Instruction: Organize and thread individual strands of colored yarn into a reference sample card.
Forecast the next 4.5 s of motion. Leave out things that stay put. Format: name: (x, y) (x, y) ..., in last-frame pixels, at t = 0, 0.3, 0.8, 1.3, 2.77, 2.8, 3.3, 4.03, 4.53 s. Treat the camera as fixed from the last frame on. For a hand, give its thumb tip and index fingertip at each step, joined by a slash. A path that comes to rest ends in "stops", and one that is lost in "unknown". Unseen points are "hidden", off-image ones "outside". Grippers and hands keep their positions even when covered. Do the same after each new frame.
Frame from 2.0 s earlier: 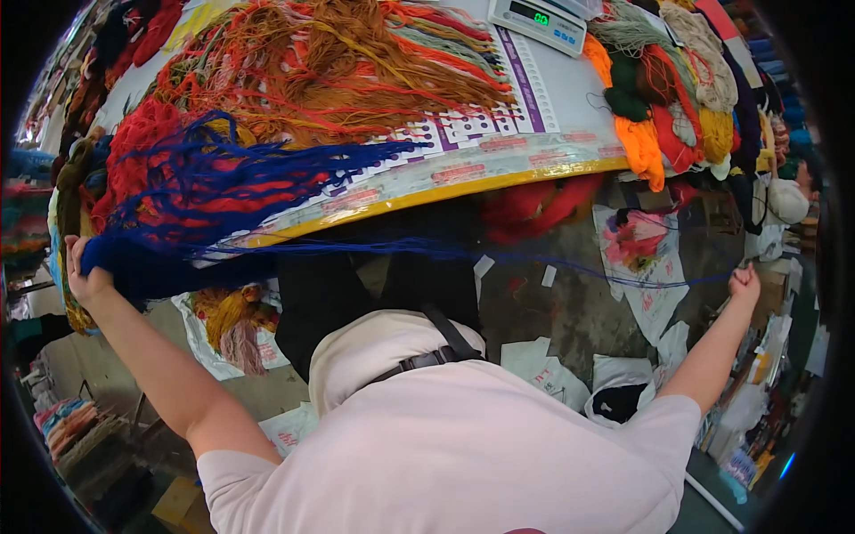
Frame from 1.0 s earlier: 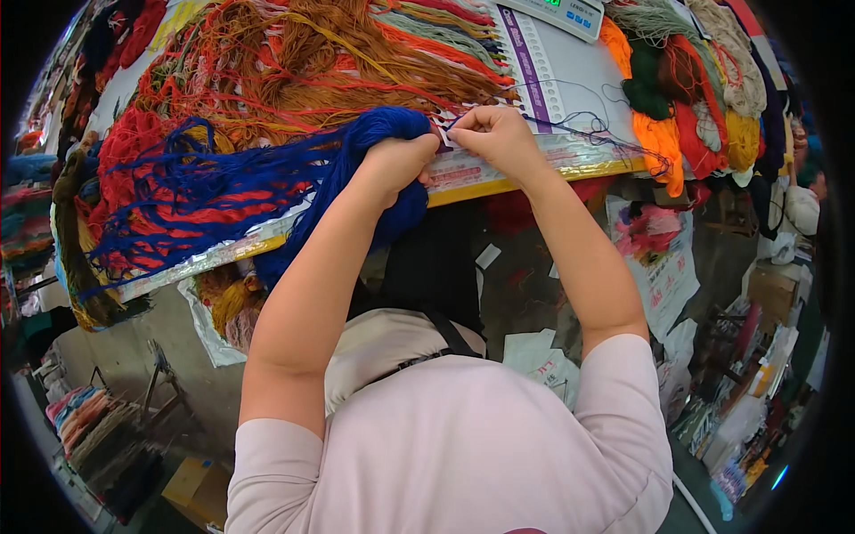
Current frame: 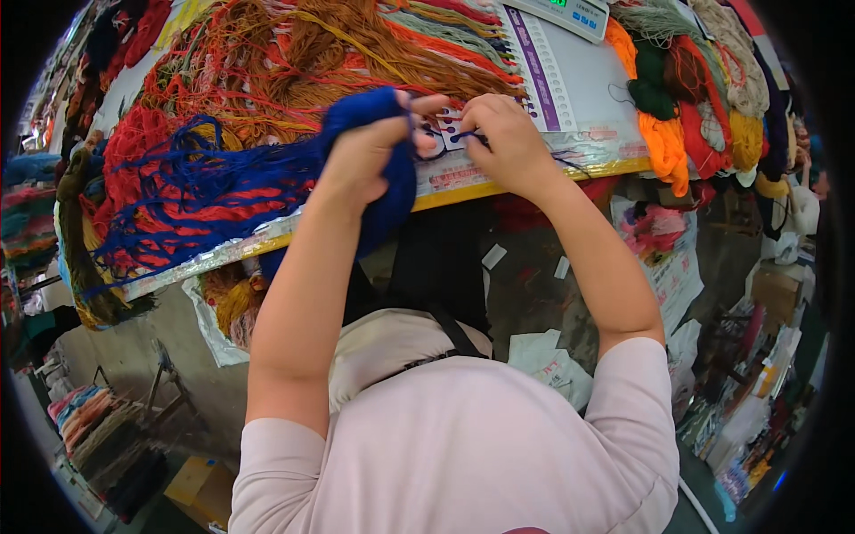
blue yarn bundle: (367, 147) (361, 139) (196, 206) (254, 257) (229, 244) (229, 244) (215, 255) (213, 256) (225, 258)
blue yarn strand: (461, 138) (446, 129) (351, 148) (321, 198) (321, 198) (321, 198) hidden hidden hidden
blue yarn strand: hidden hidden hidden hidden (320, 272) (319, 272) (324, 243) (321, 256) (326, 252)
left hand: (412, 115)/(412, 101) (420, 115)/(411, 137) (155, 144)/(170, 124) (253, 221)/(317, 170) (304, 267)/(263, 146) (303, 267)/(263, 146) (287, 282)/(249, 151) (290, 284)/(242, 155) (314, 291)/(248, 152)
right hand: (471, 129)/(472, 125) (474, 133)/(473, 118) (462, 132)/(468, 125) (322, 266)/(312, 239) (344, 275)/(337, 277) (343, 277)/(336, 276) (359, 253)/(355, 248) (338, 290)/(335, 281) (339, 291)/(335, 277)

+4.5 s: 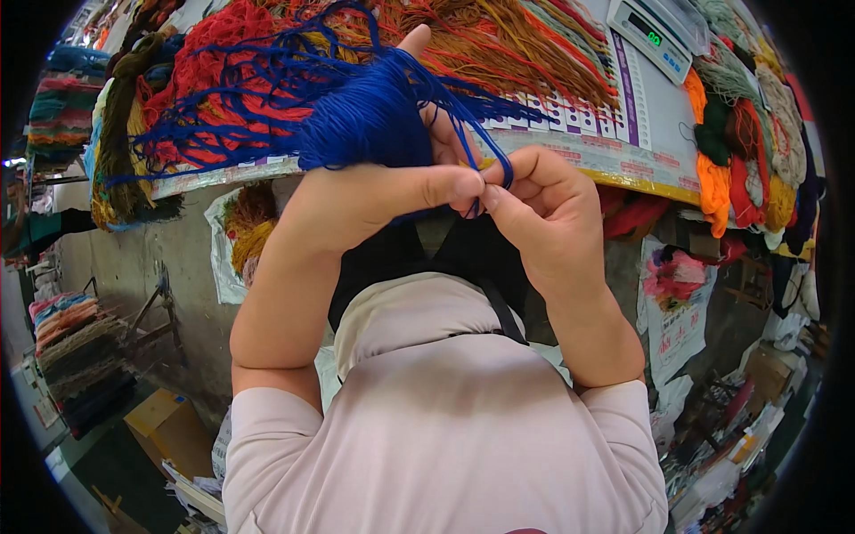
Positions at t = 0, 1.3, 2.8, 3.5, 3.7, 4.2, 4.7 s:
blue yarn bundle: (367, 123) (207, 178) (496, 112) (505, 106) (484, 105) (518, 102) (256, 100)
blue yarn strand: (489, 150) (515, 225) (650, 165) (575, 120) (544, 99) (585, 116) (361, 36)
white and purple sample card: (569, 115) (569, 115) (585, 118) (584, 115) (580, 115) (589, 107) (445, 61)
left hand: (474, 177)/(427, 42) (153, 176)/(165, 197) (568, 119)/(563, 134) (562, 104)/(559, 118) (499, 51)/(504, 56) (567, 114)/(566, 109) (243, 12)/(236, 20)
right hand: (484, 192)/(481, 179) (724, 241)/(718, 245) (574, 113)/(574, 115) (581, 130)/(574, 119) (581, 130)/(580, 121) (583, 115)/(580, 109) (573, 121)/(572, 118)

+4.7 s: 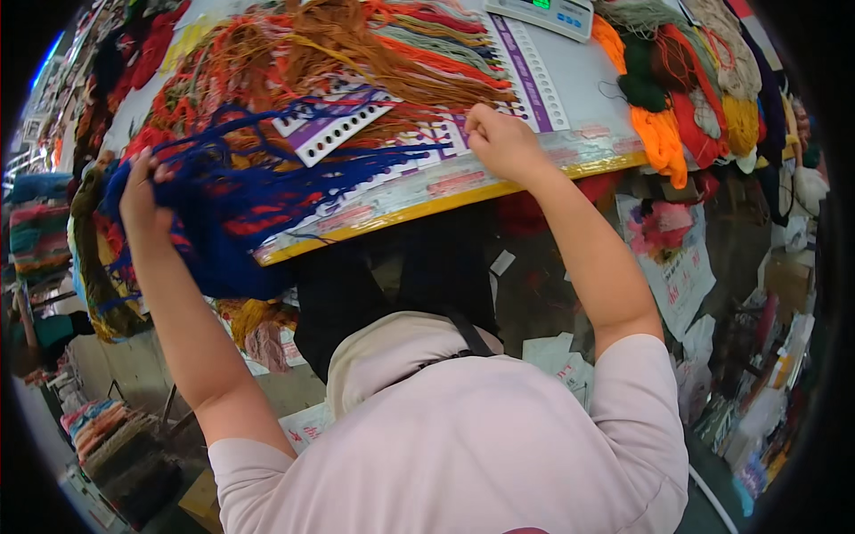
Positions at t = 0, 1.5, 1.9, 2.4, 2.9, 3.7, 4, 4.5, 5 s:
blue yarn bundle: (187, 220) (306, 152) (323, 141) (389, 158) (239, 244) (262, 308) (258, 300) (262, 291) (262, 293)
blue yarn strand: (261, 120) (259, 116) (259, 116) (322, 120) (349, 138) (287, 185) stops
white and purple sample card: (334, 123) (412, 117) (422, 107) (477, 138) (476, 141) (432, 175) stops
left hand: (147, 149)/(145, 157) (369, 124)/(353, 125) (381, 116)/(361, 116) (457, 147)/(453, 162) (214, 179)/(237, 190) (270, 293)/(305, 266) (288, 297)/(309, 267) (276, 284)/(314, 260) (263, 270)/(299, 253)
right hand: (475, 134)/(475, 131) (451, 126)/(452, 140) (515, 108)/(515, 87) (506, 148)/(503, 127) (496, 161)/(498, 134) (338, 307)/(337, 306) (343, 305)/(332, 308) (343, 281)/(335, 298) (338, 283)/(331, 263)

